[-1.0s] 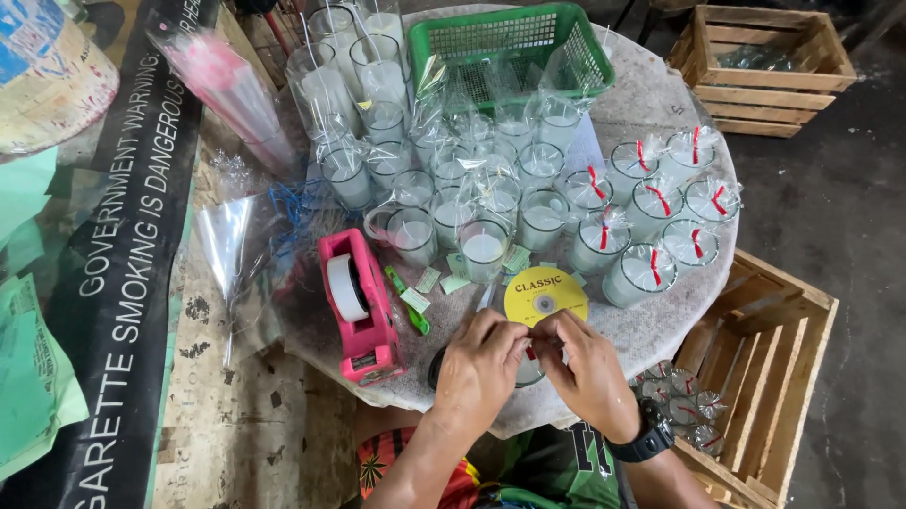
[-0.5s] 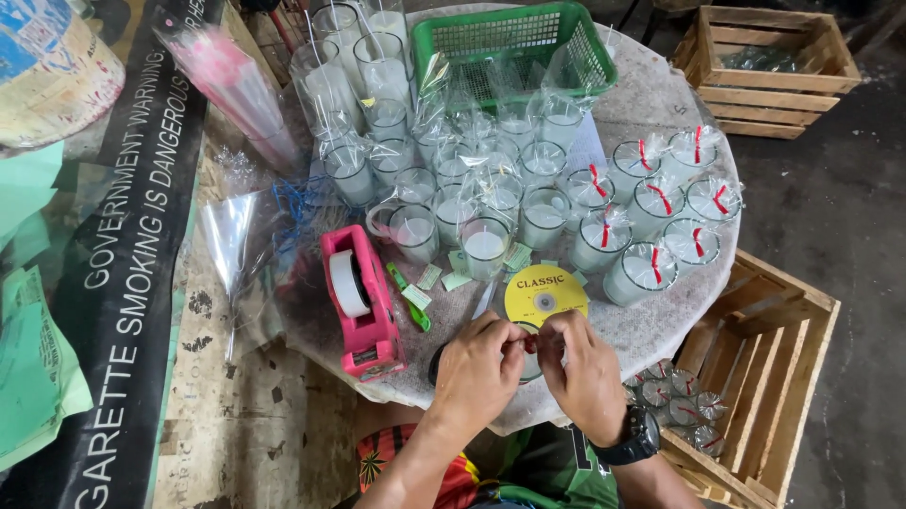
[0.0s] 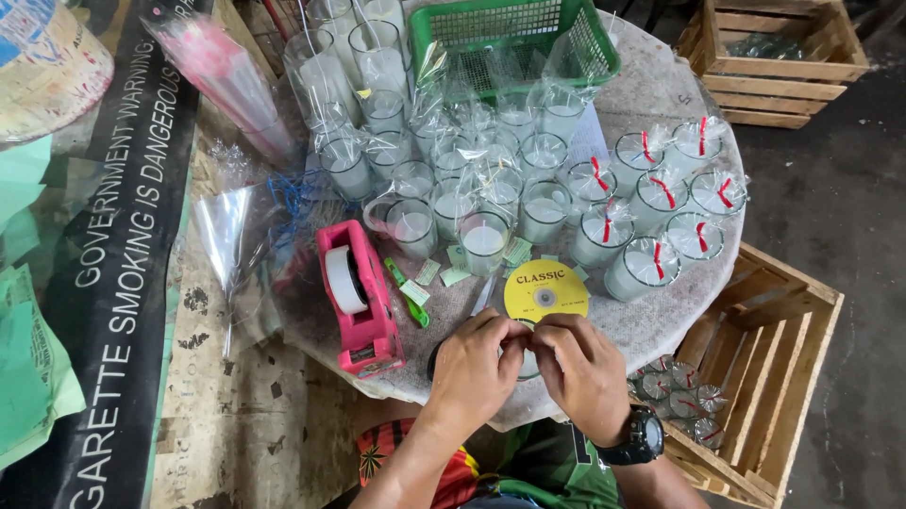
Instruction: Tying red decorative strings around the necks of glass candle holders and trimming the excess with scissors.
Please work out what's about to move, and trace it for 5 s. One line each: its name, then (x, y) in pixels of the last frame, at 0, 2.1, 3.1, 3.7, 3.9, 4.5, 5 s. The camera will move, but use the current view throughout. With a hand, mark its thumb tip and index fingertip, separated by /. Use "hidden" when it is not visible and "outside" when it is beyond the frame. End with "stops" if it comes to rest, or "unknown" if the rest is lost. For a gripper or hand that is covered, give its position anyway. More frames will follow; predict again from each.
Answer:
cellophane-wrapped glass candle: (525, 353) (523, 336) stops
black-handled scissors: (456, 334) (462, 334) (511, 426) (528, 405) (531, 395) (453, 357) (472, 355)
red ribbon length: (531, 344) (490, 374) (559, 377) (568, 365) (569, 365) (557, 372) (557, 372)
left hand: (515, 341)/(522, 337) (460, 376)/(461, 354) (510, 484)/(521, 434) (529, 461)/(543, 408) (536, 444)/(540, 400) (423, 404)/(440, 336) (449, 390)/(454, 342)
right hand: (542, 338)/(539, 338) (515, 380)/(561, 302) (576, 363)/(576, 362) (588, 363)/(592, 365) (590, 364)/(591, 364) (565, 308)/(550, 285) (547, 309)/(538, 306)

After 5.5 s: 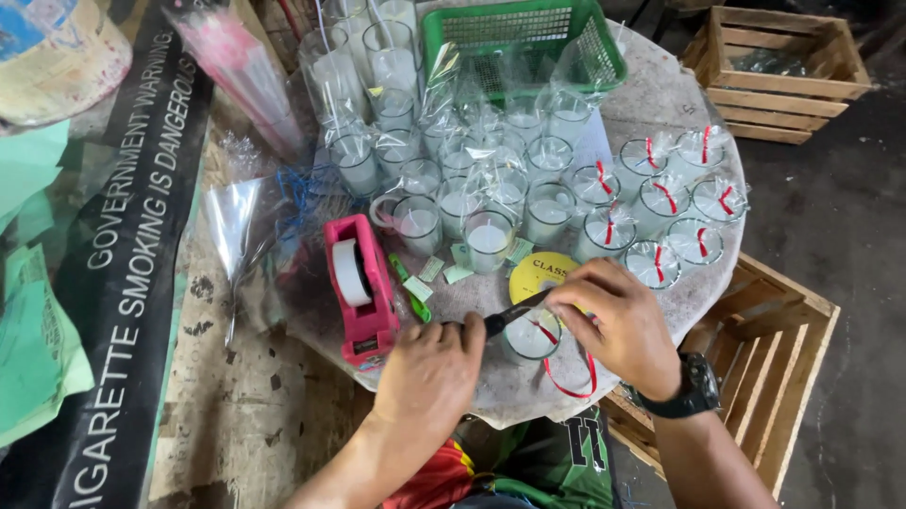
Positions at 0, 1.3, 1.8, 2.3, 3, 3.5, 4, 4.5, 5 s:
cellophane-wrapped glass candle: (532, 334) (593, 145) stops
cellophane-wrapped glass candle: (568, 116) (568, 116) (575, 103) (633, 242) (516, 342) (523, 336) stops
black-handled scissors: (491, 325) (468, 369) (475, 335) (460, 323) (461, 340) stops
thin pale string: hidden hidden hidden hidden (330, 168) (214, 31) (476, 337) hidden hidden
left hand: (463, 350)/(467, 314) (471, 357)/(469, 348) (459, 378)/(450, 334) (457, 360)/(440, 343) (333, 172)/(334, 179) (217, 37)/(211, 57) (472, 340)/(456, 353) (477, 384)/(496, 310) (508, 345)/(490, 314)
right hand: (550, 309)/(549, 307) (581, 131)/(607, 105) (604, 69)/(608, 77) (662, 224)/(658, 216) (552, 334)/(549, 337) (571, 346)/(562, 284) (468, 345)/(491, 349) (475, 367)/(470, 355) (548, 311)/(557, 281)

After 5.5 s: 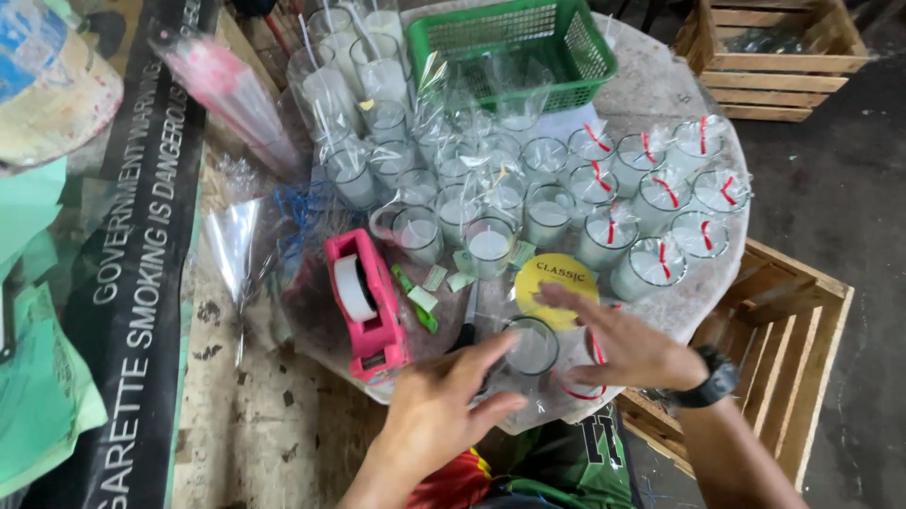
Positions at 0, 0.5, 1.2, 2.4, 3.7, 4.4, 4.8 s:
thin pale string: hidden hidden (514, 407) (509, 375) hidden hidden hidden
left hand: (515, 391)/(503, 332) (441, 342)/(439, 318) (532, 373)/(511, 317) (529, 340)/(521, 344) (529, 337)/(523, 342) (529, 341)/(521, 336) (532, 339)/(521, 331)
right hand: (562, 380)/(543, 292) (540, 389)/(553, 290) (533, 340)/(532, 328) (550, 336)/(538, 317) (547, 352)/(543, 325) (548, 348)/(544, 332) (547, 344)/(556, 349)

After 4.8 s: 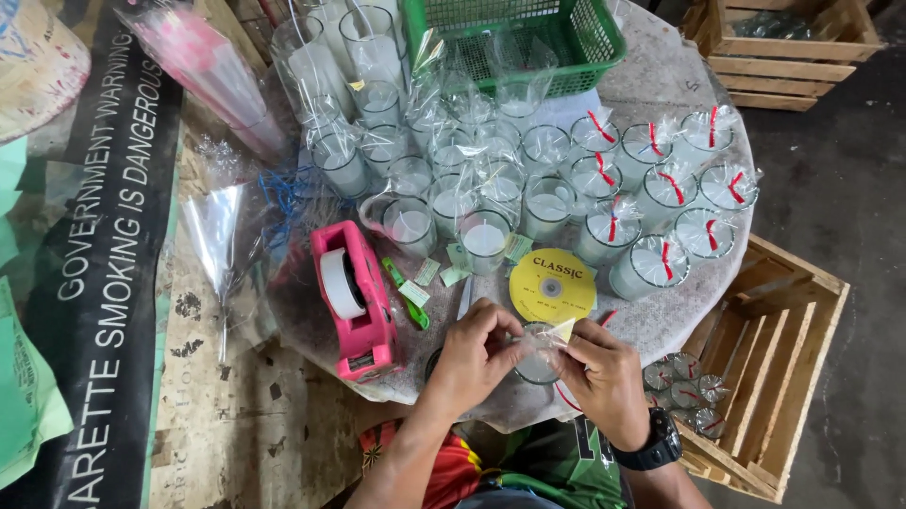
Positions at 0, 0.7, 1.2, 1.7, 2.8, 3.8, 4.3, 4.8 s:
cellophane-wrapped glass candle: (537, 355) (534, 362) (530, 387) (537, 399) (530, 383) (549, 435) (539, 311) (522, 326)
thin pale string: hidden hidden (499, 338) (531, 356) (546, 350) hidden hidden (560, 361)
left hand: (530, 345)/(519, 336) (521, 350)/(529, 346) (475, 306)/(471, 316) (502, 337)/(493, 348) (529, 327)/(516, 330) (525, 329)/(533, 326) (545, 376)/(547, 364) (560, 391)/(559, 398)
right hand: (545, 351)/(555, 356) (538, 354)/(536, 339) (555, 371)/(532, 376) (547, 384)/(529, 386) (542, 369)/(532, 365) (595, 376)/(582, 397) (597, 316)/(592, 311) (575, 327)/(568, 332)

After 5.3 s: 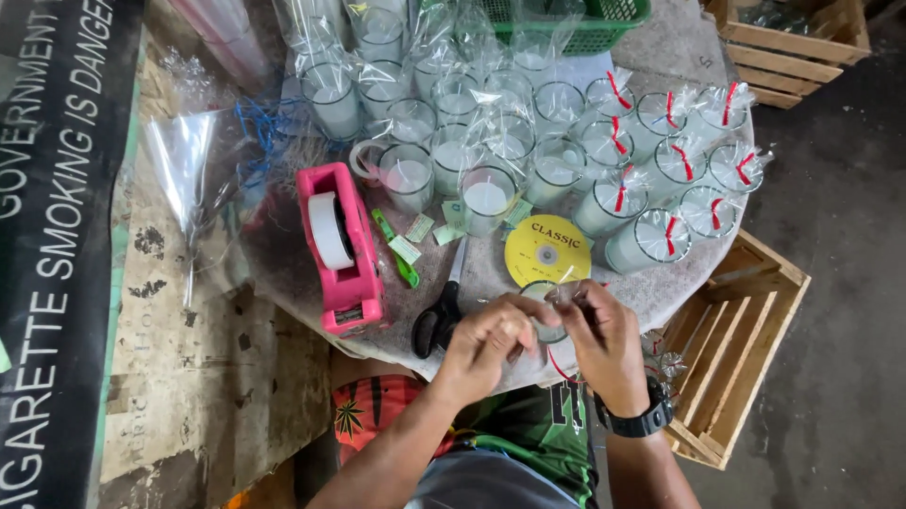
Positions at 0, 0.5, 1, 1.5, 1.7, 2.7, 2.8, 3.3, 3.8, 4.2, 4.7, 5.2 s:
thin pale string: (549, 314) (542, 316) (538, 335) (533, 334) hidden hidden hidden (559, 288) (558, 292) (564, 303) (552, 324) (549, 312)
left hand: (512, 316)/(535, 347) (526, 323)/(519, 362) (509, 352)/(500, 367) (524, 355)/(509, 370) (531, 354)/(518, 368) (553, 315)/(553, 313) (552, 308)/(557, 308) (554, 288)/(550, 283) (544, 295)/(531, 305) (543, 308)/(532, 299) (534, 277)/(510, 278) (500, 279)/(490, 282)
right hand: (569, 301)/(558, 312) (542, 303)/(546, 305) (555, 291)/(555, 297) (575, 309)/(580, 287) (557, 324)/(537, 309) (564, 294)/(556, 290) (567, 303)/(556, 292) (570, 303)/(562, 301) (555, 327)/(567, 303) (596, 319)/(577, 321) (563, 379)/(557, 391) (642, 359)/(635, 345)

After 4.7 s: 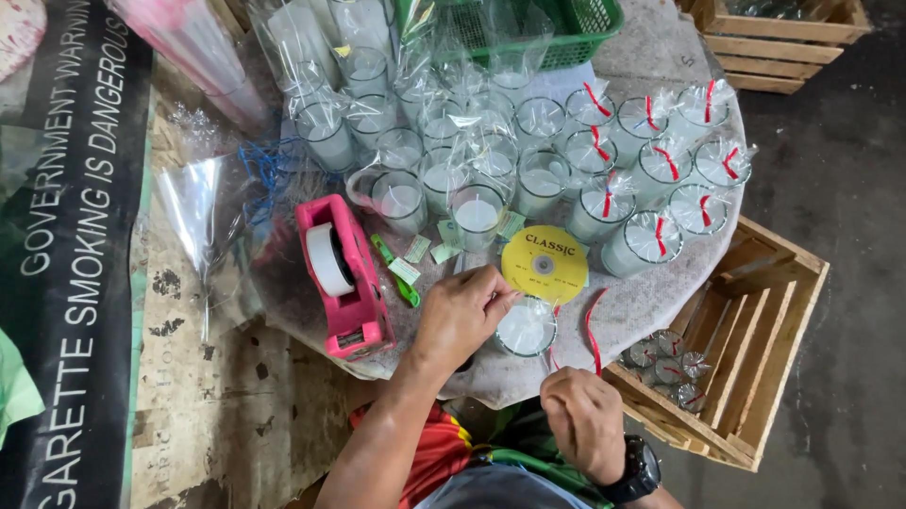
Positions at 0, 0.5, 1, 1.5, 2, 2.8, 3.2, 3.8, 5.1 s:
thin pale string: (538, 339) (535, 327) (525, 318) (538, 312) (538, 309) (542, 308) (546, 306) (540, 319) (553, 354)
left hand: (519, 294)/(495, 297) (484, 299)/(477, 302) (516, 291)/(510, 293) (534, 308)/(527, 307) (527, 317)/(522, 310) (541, 302)/(534, 291) (544, 309)/(539, 301) (534, 311)/(530, 318) (444, 372)/(444, 320)
right hand: (552, 393)/(549, 405) (629, 367)/(622, 354) (534, 360)/(530, 349) (546, 326)/(544, 323) (547, 313)/(539, 311) (545, 322)/(538, 318) (553, 316)/(546, 319) (524, 352)/(540, 332) (560, 363)/(564, 357)

